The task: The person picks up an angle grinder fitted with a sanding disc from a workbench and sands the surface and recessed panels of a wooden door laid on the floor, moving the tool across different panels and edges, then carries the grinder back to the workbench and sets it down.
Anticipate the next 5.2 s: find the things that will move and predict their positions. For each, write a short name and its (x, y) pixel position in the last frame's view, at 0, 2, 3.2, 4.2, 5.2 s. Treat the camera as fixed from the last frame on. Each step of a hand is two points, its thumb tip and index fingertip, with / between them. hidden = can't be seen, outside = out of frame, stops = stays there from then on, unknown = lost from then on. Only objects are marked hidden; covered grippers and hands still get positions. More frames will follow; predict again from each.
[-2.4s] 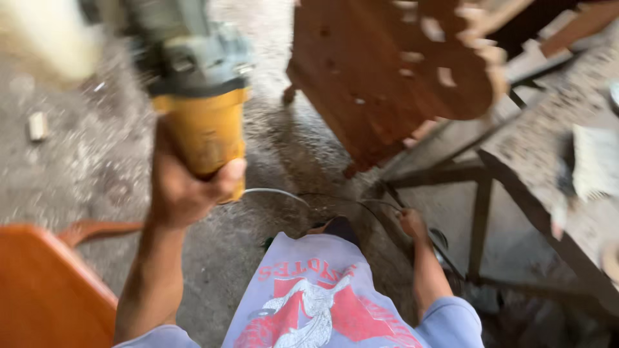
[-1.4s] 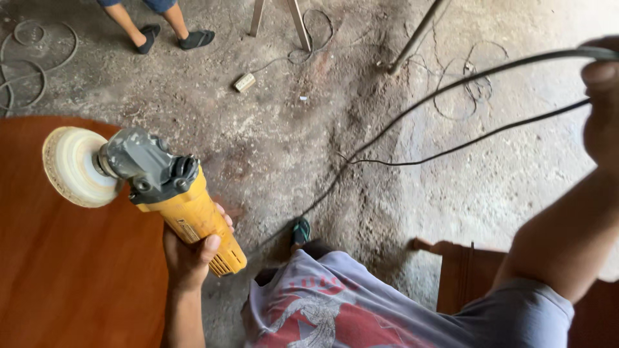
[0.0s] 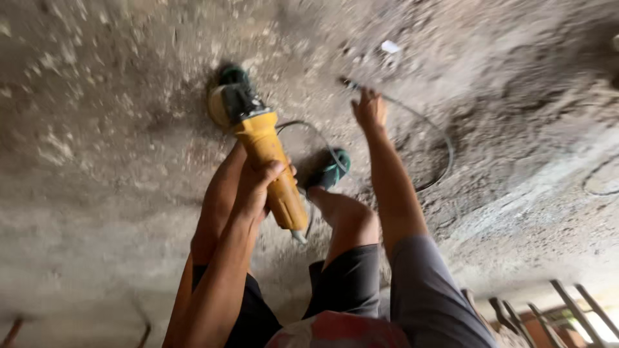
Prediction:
yellow angle grinder with sanding disc: (259, 137) (258, 38) (227, 26) hidden hidden
black grinder power cord: (437, 130) hidden outside stops
left hand: (284, 161)/(287, 150) (281, 64)/(273, 54) (252, 40)/(245, 35) unknown

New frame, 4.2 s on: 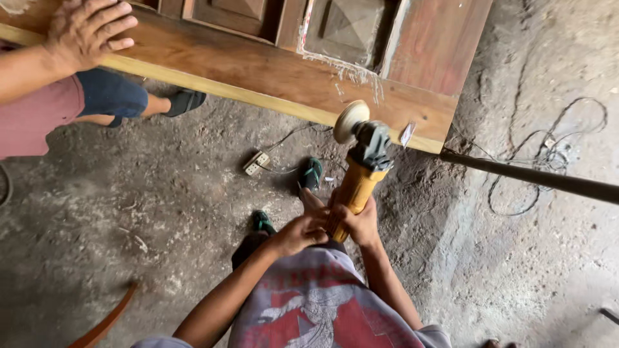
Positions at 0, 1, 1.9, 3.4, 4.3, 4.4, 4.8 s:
yellow angle grinder with sanding disc: (364, 170) (337, 116) (293, 103) (296, 51) (297, 50) (297, 51) (294, 65)
left hand: (328, 234)/(333, 205) (315, 191)/(317, 182) (219, 138)/(245, 133) (259, 47)/(283, 47) (261, 47)/(284, 46) (262, 46)/(284, 46) (259, 61)/(282, 61)
right hand: (335, 209)/(338, 192) (308, 147)/(321, 135) (246, 106)/(268, 109) (245, 54)/(271, 66) (245, 54)/(273, 68) (246, 56)/(272, 69) (243, 67)/(270, 81)

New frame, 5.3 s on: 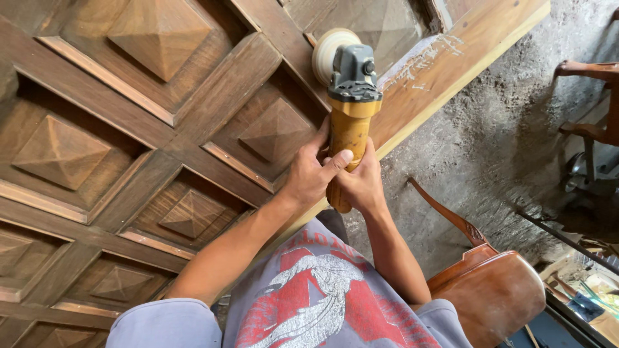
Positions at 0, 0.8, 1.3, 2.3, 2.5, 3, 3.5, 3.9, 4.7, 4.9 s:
yellow angle grinder with sanding disc: (353, 108) (341, 107) (343, 107) (357, 119) (342, 110) (368, 145) (352, 127) (374, 146) (371, 148) (377, 143)
left hand: (348, 154)/(336, 114) (340, 153)/(328, 114) (342, 154)/(331, 115) (352, 162)/(340, 124) (343, 156)/(333, 120) (365, 183)/(352, 145) (353, 170)/(347, 138) (366, 186)/(359, 151) (368, 188)/(360, 156) (380, 183)/(371, 150)
right hand: (330, 160)/(347, 139) (321, 161)/(337, 138) (322, 161)/(340, 141) (332, 169)/(348, 144) (323, 164)/(340, 141) (345, 186)/(360, 164) (334, 175)/(350, 155) (347, 188)/(363, 167) (349, 190)/(365, 170) (360, 185)/(373, 165)

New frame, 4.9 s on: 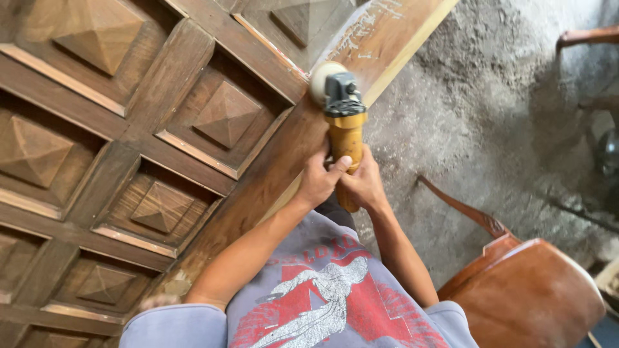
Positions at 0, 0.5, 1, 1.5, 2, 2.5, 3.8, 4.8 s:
yellow angle grinder with sanding disc: (344, 121) (446, 78) outside outside outside outside outside outside
black grinder power cord: hidden (391, 83) (457, 82) outside (404, 55) hidden hidden hidden
left hand: (349, 158)/(340, 129) (439, 123)/(422, 93) (457, 88)/(457, 83) outside outside outside outside outside
right hand: (334, 165)/(346, 145) (431, 126)/(436, 103) (587, 13)/outside outside outside outside outside outside

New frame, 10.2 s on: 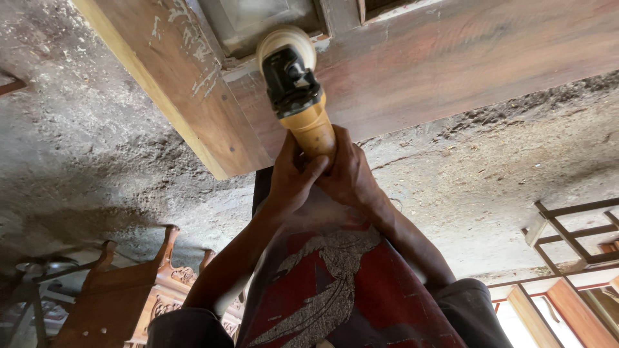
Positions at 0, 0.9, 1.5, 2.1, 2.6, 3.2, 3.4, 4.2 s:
yellow angle grinder with sanding disc: (300, 108) (296, 112) (309, 124) (422, 88) (413, 78) (411, 79) (416, 84) (411, 85)
left hand: (326, 158)/(313, 122) (312, 164)/(294, 124) (332, 172)/(319, 131) (429, 146)/(398, 89) (426, 135)/(390, 81) (424, 137)/(390, 83) (424, 142)/(390, 84) (421, 142)/(389, 87)
right hand: (309, 160)/(326, 130) (299, 167)/(314, 141) (317, 167)/(326, 146) (403, 148)/(417, 127) (397, 142)/(413, 116) (393, 144)/(414, 120) stops

